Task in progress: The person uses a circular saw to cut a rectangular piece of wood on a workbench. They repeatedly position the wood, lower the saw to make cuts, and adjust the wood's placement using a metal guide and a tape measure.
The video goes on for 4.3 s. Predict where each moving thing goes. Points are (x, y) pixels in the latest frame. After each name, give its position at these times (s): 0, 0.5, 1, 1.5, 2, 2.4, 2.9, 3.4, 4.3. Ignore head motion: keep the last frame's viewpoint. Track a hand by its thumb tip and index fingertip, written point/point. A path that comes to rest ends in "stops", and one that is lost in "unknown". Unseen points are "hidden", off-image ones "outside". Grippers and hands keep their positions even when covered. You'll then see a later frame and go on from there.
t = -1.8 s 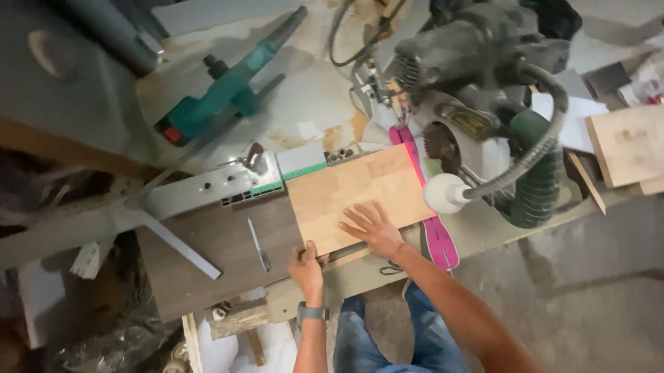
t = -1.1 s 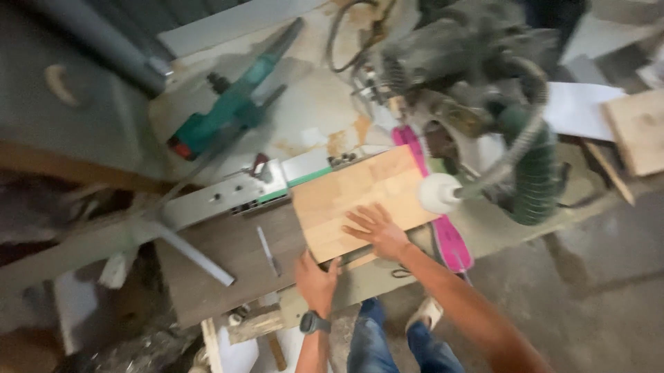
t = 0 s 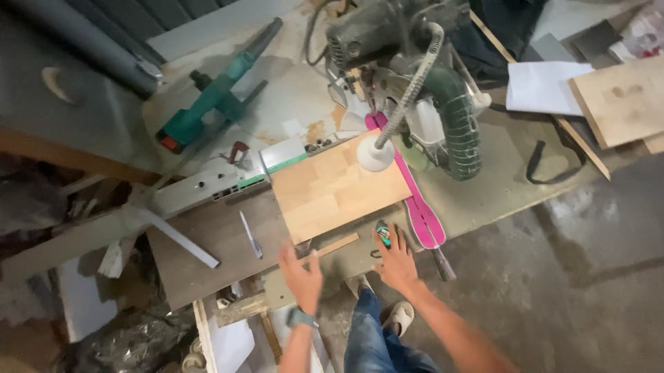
teal tape measure: (383, 232) (362, 270) (443, 176) (436, 176) (435, 176) (416, 227) (382, 236) (389, 236) (389, 236)
circular miter saw with lamp: (405, 54) (405, 54) (405, 54) (405, 54) (405, 54) (405, 54) (405, 54) (405, 54) (415, 104)
left hand: (314, 249)/(292, 236) (357, 263)/(355, 263) (287, 225)/(285, 221) (291, 223)/(288, 219) (292, 223)/(289, 219) (300, 247)/(301, 250) (322, 238)/(289, 210) stops
right hand: (374, 265)/(375, 233) (353, 281)/(354, 264) (435, 184)/(445, 168) (422, 184)/(439, 166) (422, 185)/(435, 166) (412, 239)/(412, 213) (380, 251)/(384, 228) (445, 132)/(471, 89) (430, 191)/(452, 160)

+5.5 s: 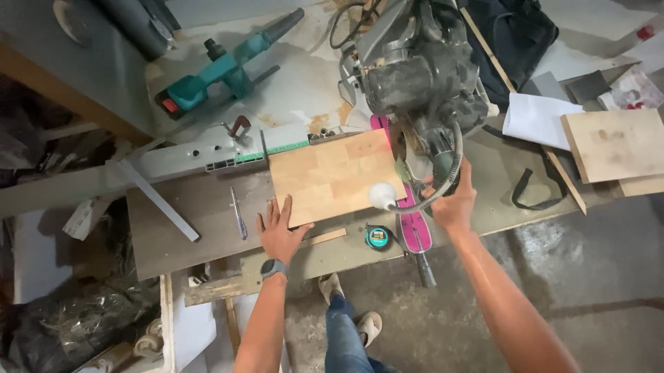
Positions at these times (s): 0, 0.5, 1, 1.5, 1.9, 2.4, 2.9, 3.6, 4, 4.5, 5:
circular miter saw with lamp: (427, 93) (420, 86) (426, 86) (432, 97) (439, 119) (443, 141) (453, 159) (443, 136) (432, 102) (421, 89) (426, 88)
left hand: (315, 223)/(289, 195) (315, 223)/(289, 195) (313, 223)/(286, 195) (333, 217)/(338, 174) (329, 209)/(344, 171) (328, 210)/(342, 171) (325, 217)/(339, 173) (325, 215)/(340, 173) (325, 211)/(339, 171) stops
right hand: (426, 187)/(452, 152) (424, 174)/(445, 148) (417, 173)/(439, 148) (404, 174)/(432, 160) (431, 202)/(452, 192) (448, 236)/(474, 212) (450, 251)/(481, 231) (446, 233)/(473, 209) (431, 196)/(461, 169) (421, 178)/(442, 156) (419, 179)/(445, 160)

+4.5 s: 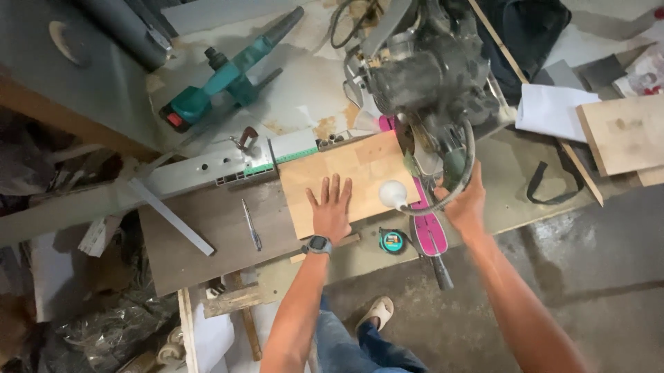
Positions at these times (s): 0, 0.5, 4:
circular miter saw with lamp: (431, 91) (435, 88) (448, 96)
left hand: (340, 213)/(350, 176) (339, 215)/(352, 177) (213, 180)/(219, 152)
right hand: (435, 184)/(456, 161) (432, 186)/(459, 165) (503, 197)/(505, 188)

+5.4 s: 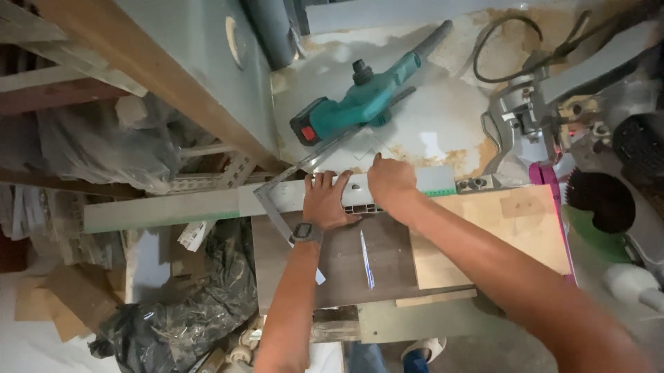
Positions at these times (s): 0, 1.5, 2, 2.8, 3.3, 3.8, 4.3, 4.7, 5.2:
small red C-clamp: (378, 166) (372, 171) (375, 169) (368, 166) (373, 163) (379, 161) (385, 158) stops
left hand: (358, 220)/(350, 173) (342, 208)/(333, 175) (340, 209)/(333, 176) (390, 174)/(380, 156) (393, 180)/(379, 156) (397, 176)/(380, 144) (390, 170)/(380, 158) (392, 170)/(380, 160) (390, 178)/(380, 162)
right hand: (386, 183)/(381, 160) (378, 177)/(373, 170) (388, 188)/(378, 172) (368, 170)/(380, 169) (370, 168)/(375, 175) (364, 174)/(365, 166) (380, 182)/(385, 182) (376, 170)/(379, 175) (395, 174)/(403, 179)

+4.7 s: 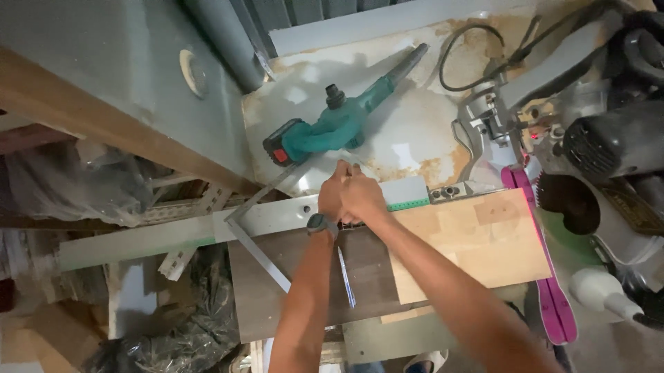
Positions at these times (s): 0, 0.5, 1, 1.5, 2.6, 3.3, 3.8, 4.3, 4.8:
circular miter saw with lamp: (625, 161) (625, 161) (625, 161) (625, 161) (625, 161) (649, 172) outside outside (663, 266)
small red C-clamp: (350, 170) (352, 171) (353, 171) (353, 170) (353, 187) stops
left hand: (361, 185)/(350, 176) (361, 192)/(350, 178) (374, 182)/(362, 177) (381, 184)/(365, 170) (437, 308)/(436, 271) (469, 298)/(471, 251) (461, 287)/(452, 243) (457, 290)/(448, 242) (458, 291)/(447, 246)
right hand: (342, 188)/(348, 191) (362, 189)/(370, 194) (340, 182)/(348, 191) (345, 185)/(346, 184) (582, 348)/(580, 345) outside outside outside outside

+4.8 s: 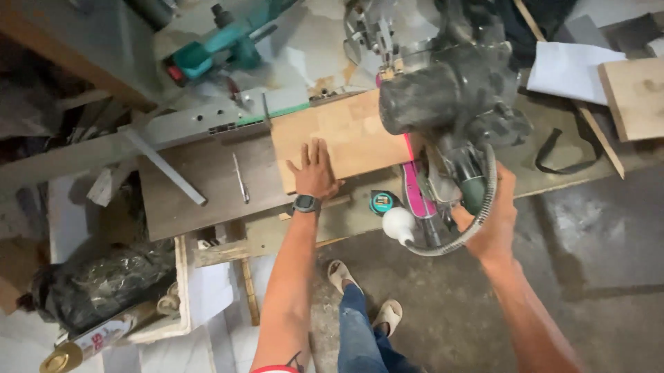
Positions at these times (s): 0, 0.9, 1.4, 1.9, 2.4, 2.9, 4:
circular miter saw with lamp: (453, 109) (450, 115) (442, 122) (435, 107) (427, 79) (420, 54) (421, 26)
right hand: (455, 205)/(490, 162) (454, 209)/(480, 179) (450, 209)/(469, 190) (440, 194)/(467, 170) (425, 166)/(451, 145) (423, 141)/(451, 111) (420, 120)/(445, 89)

